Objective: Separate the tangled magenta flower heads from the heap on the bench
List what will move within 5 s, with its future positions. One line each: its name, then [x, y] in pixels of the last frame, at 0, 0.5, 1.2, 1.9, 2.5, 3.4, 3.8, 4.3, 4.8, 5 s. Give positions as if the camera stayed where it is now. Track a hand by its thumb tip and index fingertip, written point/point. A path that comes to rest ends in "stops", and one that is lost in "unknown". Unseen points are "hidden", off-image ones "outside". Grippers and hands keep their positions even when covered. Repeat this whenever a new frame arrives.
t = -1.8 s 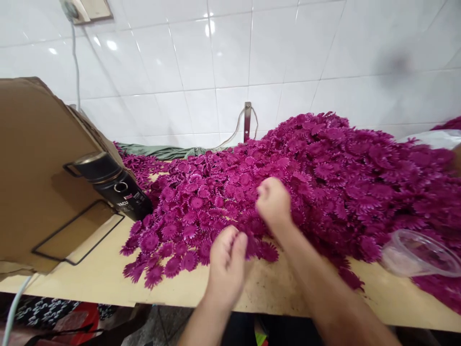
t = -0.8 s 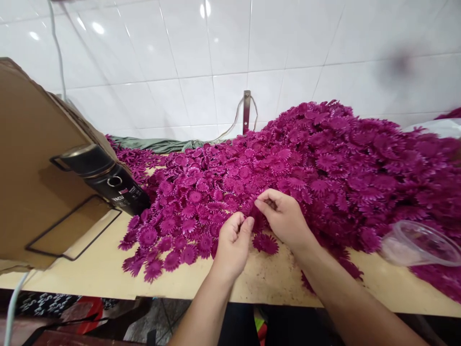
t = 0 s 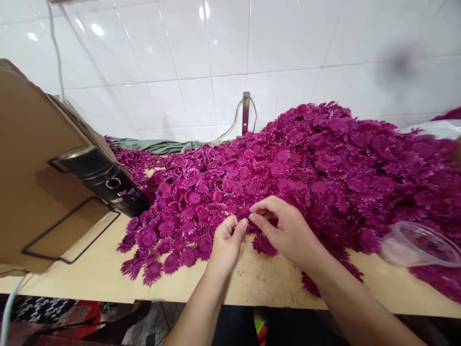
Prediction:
clump of magenta flower heads: [249, 222] [252, 217] [240, 222] [251, 220] [243, 226] [245, 235] [244, 228] [240, 226] [243, 228] [245, 229]
left hand: [250, 218]/[241, 237] [254, 215]/[244, 235] [241, 218]/[238, 225] [250, 221]/[239, 242] [244, 217]/[236, 233] [247, 232]/[242, 236] [243, 217]/[239, 234] [242, 224]/[236, 237] [244, 219]/[238, 236] [247, 226]/[235, 243]
right hand: [253, 212]/[251, 214] [260, 204]/[257, 210] [270, 179]/[269, 165] [265, 201]/[271, 211] [249, 221]/[248, 222] [272, 188]/[269, 178] [242, 235]/[247, 238] [273, 180]/[276, 176] [241, 232]/[241, 233] [258, 209]/[259, 213]

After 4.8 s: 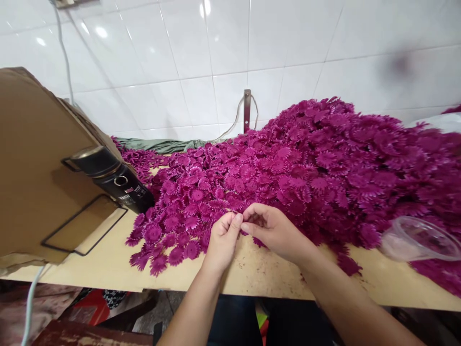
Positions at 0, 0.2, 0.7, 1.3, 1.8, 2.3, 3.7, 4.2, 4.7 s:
clump of magenta flower heads: [243, 222] [245, 223] [242, 226] [246, 222] [227, 220] [251, 209] [254, 215] hidden hidden
left hand: [244, 213]/[238, 230] [247, 220]/[236, 236] [243, 218]/[235, 232] [247, 218]/[240, 231] [217, 209]/[220, 227] [248, 205]/[250, 206] [253, 205]/[248, 225] [232, 191]/[235, 179] [211, 183]/[215, 182]
right hand: [241, 226]/[241, 227] [258, 204]/[259, 208] [246, 213]/[244, 215] [249, 216]/[249, 222] [273, 177]/[273, 180] [253, 199]/[258, 199] [251, 213]/[257, 220] [284, 174]/[281, 163] [281, 203]/[274, 200]

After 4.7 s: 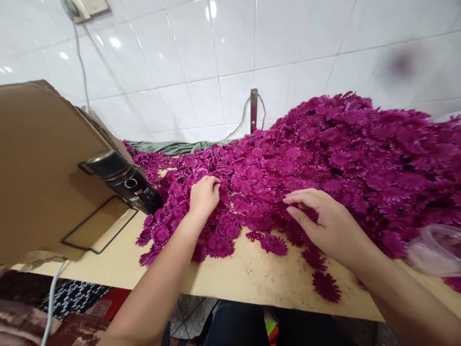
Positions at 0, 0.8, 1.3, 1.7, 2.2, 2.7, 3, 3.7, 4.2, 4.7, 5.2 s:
clump of magenta flower heads: hidden hidden hidden [210, 182] [262, 221] [275, 230] [277, 235] [281, 238] [268, 231] stops
left hand: [218, 185]/[222, 184] [217, 187]/[216, 183] [223, 182]/[217, 177] [209, 178]/[212, 182] [263, 215]/[261, 225] [272, 221]/[274, 223] [274, 231]/[274, 236] [285, 218]/[272, 234] [276, 229]/[261, 237] [275, 220]/[264, 233] [281, 231]/[271, 238]
right hand: [291, 207]/[283, 204] [281, 236]/[274, 241] [289, 241]/[279, 240] [279, 242]/[271, 245] [259, 225]/[259, 217] [278, 229]/[269, 230] [284, 231]/[278, 229] [282, 235]/[280, 231] [307, 179]/[307, 179] [267, 233]/[263, 219] [278, 224]/[267, 226]

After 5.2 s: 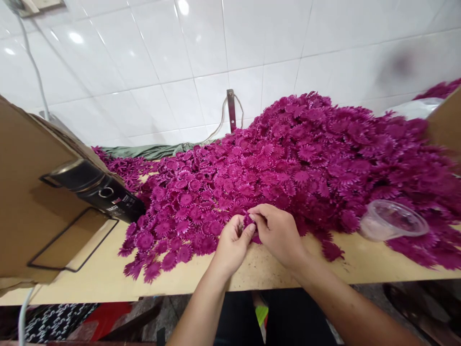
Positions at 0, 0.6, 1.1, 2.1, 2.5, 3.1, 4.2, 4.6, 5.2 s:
clump of magenta flower heads: [250, 223] [245, 227] [244, 221] [234, 220] [234, 218] [238, 228] [239, 225] [239, 220] [236, 229]
left hand: [257, 221]/[250, 229] [247, 219]/[248, 220] [245, 210]/[238, 226] [233, 210]/[227, 224] [233, 208]/[229, 224] [238, 223]/[230, 231] [240, 215]/[239, 219] [235, 209]/[234, 225] [234, 223]/[227, 236]
right hand: [256, 216]/[247, 218] [256, 182]/[249, 173] [242, 227]/[242, 218] [260, 180]/[255, 168] [248, 204]/[247, 195] [266, 176]/[263, 178] [261, 181]/[257, 170] [236, 224]/[235, 221] [275, 168]/[270, 165]

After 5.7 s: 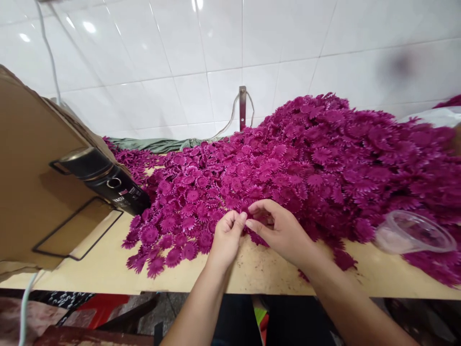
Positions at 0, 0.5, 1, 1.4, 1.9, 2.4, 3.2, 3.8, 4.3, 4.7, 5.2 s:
clump of magenta flower heads: [249, 221] [249, 225] [242, 228] [249, 223] [238, 230] [258, 222] [263, 224] [283, 231] [277, 225] [268, 248] [279, 221]
left hand: [248, 213]/[239, 228] [249, 214]/[242, 233] [239, 219]/[235, 237] [244, 211]/[240, 228] [234, 214]/[233, 232] [248, 215]/[249, 231] [263, 224]/[270, 219] [240, 197]/[239, 184] [281, 227]/[281, 220] [223, 179]/[220, 182] [283, 228]/[284, 215]
right hand: [248, 222]/[247, 216] [247, 227]/[249, 230] [292, 180]/[292, 181] [244, 228]/[241, 221] [281, 184]/[273, 184] [249, 226]/[241, 221] [264, 213]/[250, 227] [273, 228]/[267, 229] [279, 213]/[268, 232] [264, 244]/[259, 246] [279, 210]/[281, 231]

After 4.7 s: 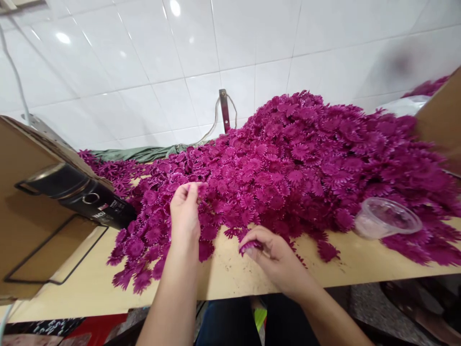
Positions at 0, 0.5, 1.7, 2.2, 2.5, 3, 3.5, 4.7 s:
clump of magenta flower heads: [251, 247] [260, 219] [250, 223] [262, 221] [256, 222] [259, 220] [253, 219] [255, 228]
left hand: [204, 183]/[201, 186] [263, 226]/[265, 213] [237, 204]/[238, 213] [242, 214]/[248, 210] [257, 225]/[259, 224] [219, 201]/[214, 190] [251, 220]/[255, 219] [210, 188]/[207, 187]
right hand: [246, 244]/[242, 247] [258, 208]/[263, 229] [248, 224]/[249, 237] [253, 218]/[253, 224] [254, 209]/[258, 230] [252, 218]/[250, 220] [253, 209]/[260, 227] [251, 222]/[256, 234]

